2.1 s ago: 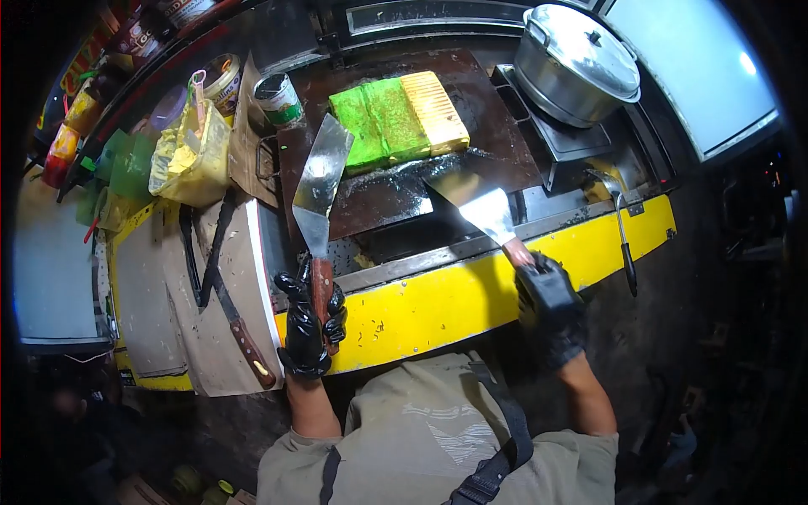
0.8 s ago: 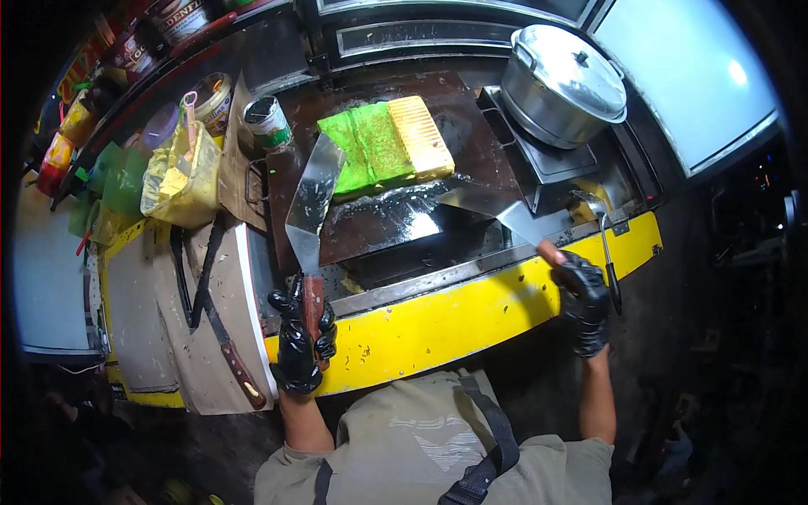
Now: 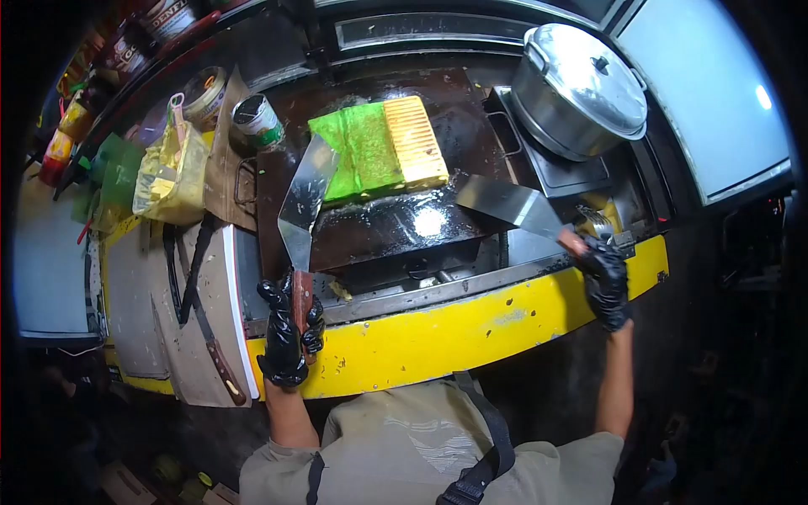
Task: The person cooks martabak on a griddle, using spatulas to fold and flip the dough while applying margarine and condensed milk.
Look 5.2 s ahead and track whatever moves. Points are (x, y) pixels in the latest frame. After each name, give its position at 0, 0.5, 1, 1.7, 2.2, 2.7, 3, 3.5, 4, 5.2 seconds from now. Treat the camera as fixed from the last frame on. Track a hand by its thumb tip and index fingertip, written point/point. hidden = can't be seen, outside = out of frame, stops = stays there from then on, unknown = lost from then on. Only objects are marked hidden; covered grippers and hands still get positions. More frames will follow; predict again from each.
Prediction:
narrow metal spatula with dark wooden handle: (297, 246) (289, 243) (274, 270) (286, 264) (293, 253) (261, 266) (267, 263) (259, 278) (257, 276) (275, 265)
wide metal spatula with reddish wooden handle: (537, 215) (500, 91) (391, 73) (501, 175) (563, 263) (544, 230) (433, 103) (300, 89) (439, 77) (479, 167)
left hand: (268, 294)/(301, 280) (268, 286)/(300, 287) (259, 322)/(293, 312) (263, 309)/(303, 316) (264, 293)/(293, 284) (245, 317)/(269, 300) (265, 309)/(280, 294) (255, 319)/(285, 316) (253, 317)/(282, 322) (262, 302)/(294, 313)
right hand: (589, 263)/(584, 250) (545, 144)/(533, 116) (445, 90)/(425, 76) (548, 226)/(533, 206) (605, 329)/(603, 319) (591, 295)/(591, 283) (510, 167)/(489, 132) (355, 82)/(333, 80) (496, 94)/(489, 85) (497, 220)/(502, 206)

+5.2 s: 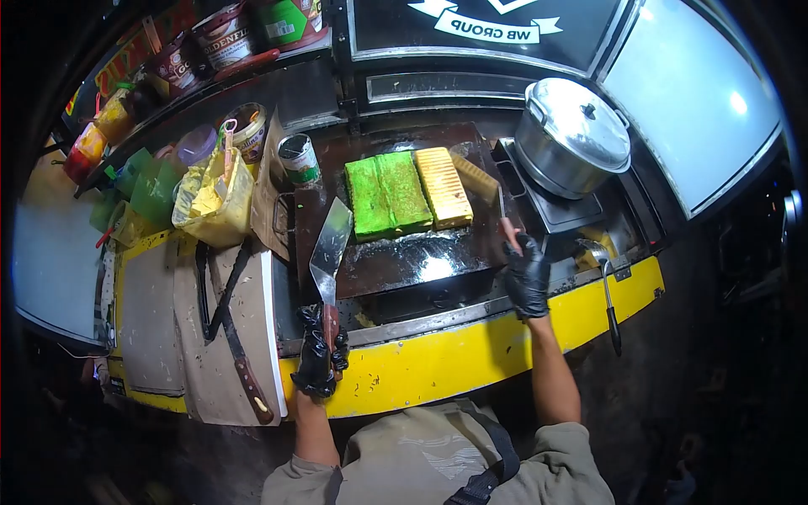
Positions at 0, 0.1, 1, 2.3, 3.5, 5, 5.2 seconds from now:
narrow metal spatula with dark wooden handle: (324, 282) (325, 281) (322, 278) (358, 221) (351, 163) (444, 142) (448, 160)
wide metal spatula with reddish wooden handle: (497, 202) (490, 200) (533, 252) (464, 291) hidden hidden hidden
green bread slab: (388, 193) (388, 193) (388, 193) (388, 193) (371, 176) (377, 196) (377, 196)
golden toasted bread loaf: (443, 186) (439, 185) (445, 196) (445, 196) (445, 196) (460, 148) (481, 191)
left hand: (310, 314)/(338, 327) (309, 313)/(336, 327) (310, 318)/(326, 306) (341, 265)/(346, 235) (326, 190)/(315, 197) (443, 151)/(407, 161) (427, 190)/(413, 189)
right hand: (514, 244)/(517, 233) (508, 242)/(516, 229) (569, 301)/(563, 279) (506, 310)/(510, 324) (516, 190)/(503, 181) (601, 171)/(576, 167) (621, 220)/(586, 215)

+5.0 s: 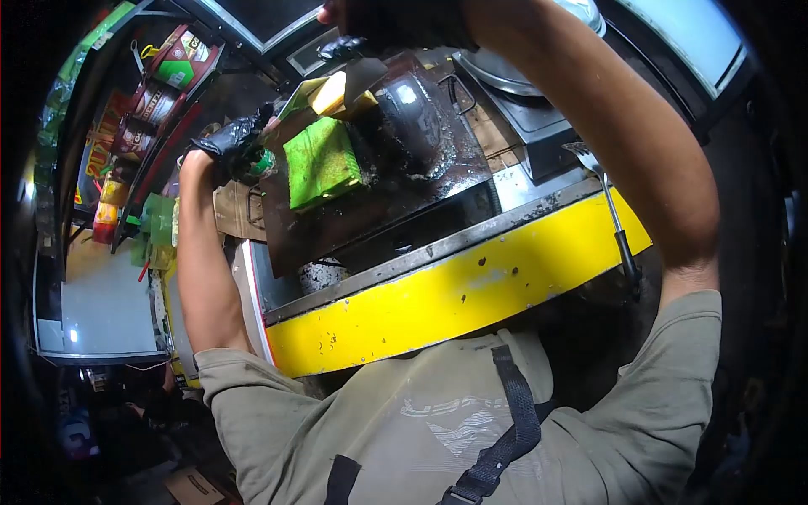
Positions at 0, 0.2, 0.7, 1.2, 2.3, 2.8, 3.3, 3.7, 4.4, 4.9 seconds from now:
narrow metal spatula with dark wooden handle: (288, 107) (314, 117) (342, 172) (342, 195) (344, 201) (339, 227) (329, 229) (310, 243) (305, 276) (287, 278)
wide metal spatula with reddish wooden handle: hidden hidden (411, 161) (429, 140) (434, 159) (494, 154) (484, 185) (470, 186) (463, 176) (463, 176)
golden toasted bread loaf: (331, 96) (377, 127) (377, 130) (378, 129) (365, 141) (373, 135) stops
left hand: (282, 119)/(264, 143) (294, 157)/(294, 158) (353, 208)/(342, 189) (348, 228)/(370, 227) (369, 243)/(363, 226) (344, 281)/(361, 264) (320, 277)/(341, 264) (307, 292)/(330, 281) (309, 332)/(320, 313) (289, 338)/(293, 314)
right hand: (397, 46)/(385, 60) (463, 99)/(432, 114) (438, 177)/(430, 175) (453, 211)/(444, 166) (445, 231)/(447, 193) (503, 231)/(514, 195) (519, 244)/(518, 210) (496, 242)/(494, 216) (180, 197)/(179, 193) (180, 213)/(180, 204)

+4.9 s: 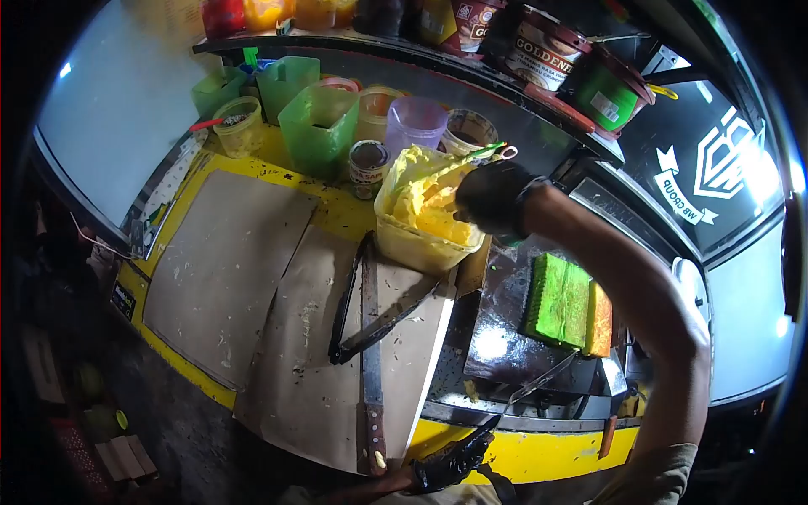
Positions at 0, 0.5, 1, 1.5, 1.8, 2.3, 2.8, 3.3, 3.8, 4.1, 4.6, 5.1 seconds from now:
narrow metal spatula with dark wooden handle: (514, 399) (513, 394) (513, 386) (588, 367) (582, 373) (575, 371) (574, 410) (578, 399) (593, 393) stops
margarine-coated spreader: (442, 206) (468, 199) (659, 284) (632, 315) (634, 350) (643, 359) (639, 314) (629, 318) (623, 302) (617, 335) (621, 317) (624, 304)
left hand: (477, 453)/(490, 430) (476, 455)/(489, 433) (470, 455)/(478, 437) (566, 422)/(564, 405) (567, 419)/(564, 404) (564, 414)/(557, 403) (557, 463)/(566, 446) (563, 447)/(567, 425) (570, 442)/(573, 420) (575, 433)/(575, 411) stops
right hand: (473, 212)/(482, 203) (515, 208)/(500, 203) (664, 332)/(659, 325) (624, 342)/(624, 342) (629, 380)/(628, 379) (636, 387)/(637, 384) (647, 335)/(645, 329) (640, 336)/(638, 332) (635, 307)/(634, 306) (637, 320)/(636, 317) (637, 318)/(637, 311) (656, 304)/(648, 302)

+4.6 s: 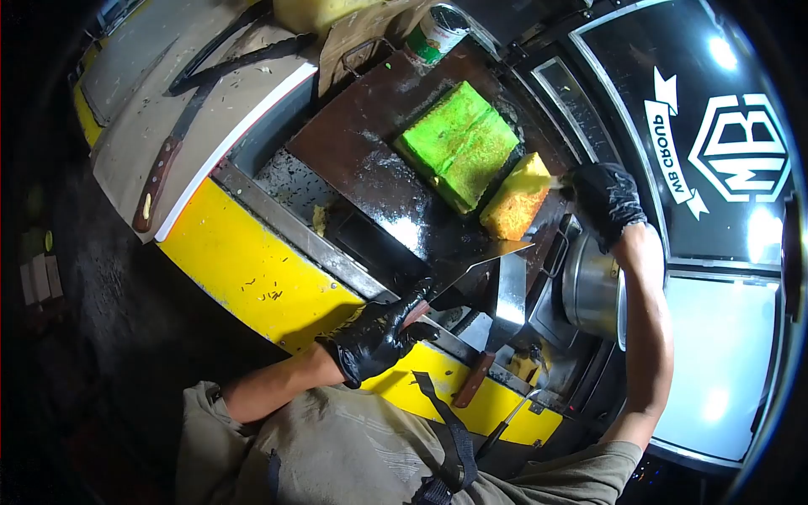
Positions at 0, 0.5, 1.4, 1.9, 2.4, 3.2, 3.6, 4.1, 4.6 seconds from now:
narrow metal spatula with dark wooden handle: (465, 269) (464, 267) (424, 258) (505, 221) (501, 221) (334, 158) (350, 157) (350, 159) (290, 191)
margarine-coated spreader: (540, 183) (552, 173) (593, 194) (530, 252) (550, 276) (565, 224) (510, 192) (515, 209) (464, 78)
left hand: (409, 332)/(426, 292) (409, 331)/(426, 297) (372, 332)/(380, 304) (466, 245)/(486, 228) (469, 236)/(470, 221) (293, 190)/(309, 181) (312, 205)/(319, 199) (311, 209)/(318, 217) (252, 271)/(267, 244)
right hand: (566, 196)/(569, 188) (602, 197)/(590, 191) (618, 240)/(618, 222) (568, 281)/(562, 272) (585, 296)/(579, 286) (550, 275)/(559, 262) (467, 230)/(476, 234) (494, 260)/(497, 254) (527, 139)/(527, 130)

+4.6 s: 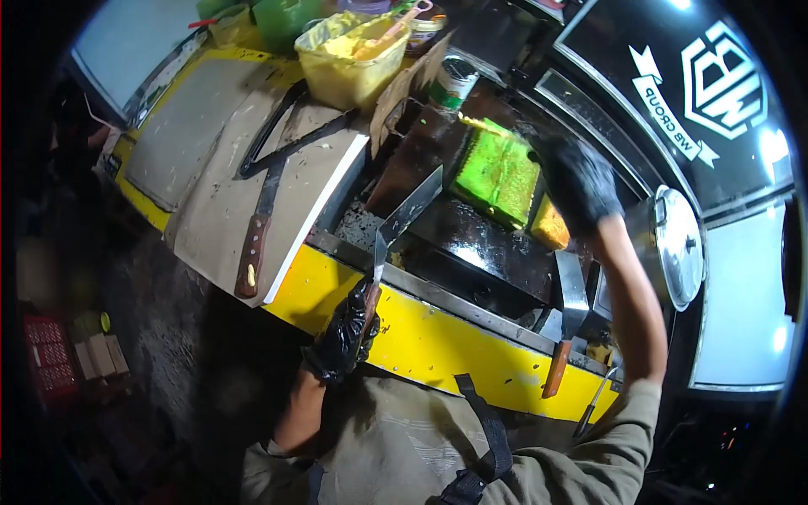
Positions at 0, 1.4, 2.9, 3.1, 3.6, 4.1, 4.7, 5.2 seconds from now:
narrow metal spatula with dark wooden handle: (383, 242) (400, 222) (440, 170) (442, 187) (402, 261) (369, 270) (406, 271) (392, 245)
margarine-coated spreader: (495, 129) (511, 209) (560, 151) (556, 187) (536, 243) (575, 218) (571, 233) (504, 82)
left hand: (366, 311)/(370, 288) (387, 286)/(390, 260) (431, 215)/(425, 197) (428, 232)/(420, 226) (377, 315)/(397, 304) (344, 326)/(369, 310) (379, 313)/(403, 314) (374, 316)/(374, 285)
right hand: (551, 162)/(549, 155) (558, 216)/(545, 204) (582, 168)/(585, 167) (559, 223)/(565, 222) (577, 289)/(573, 282) (606, 258)/(598, 252) (580, 290)/(579, 273) (595, 181)/(587, 131)

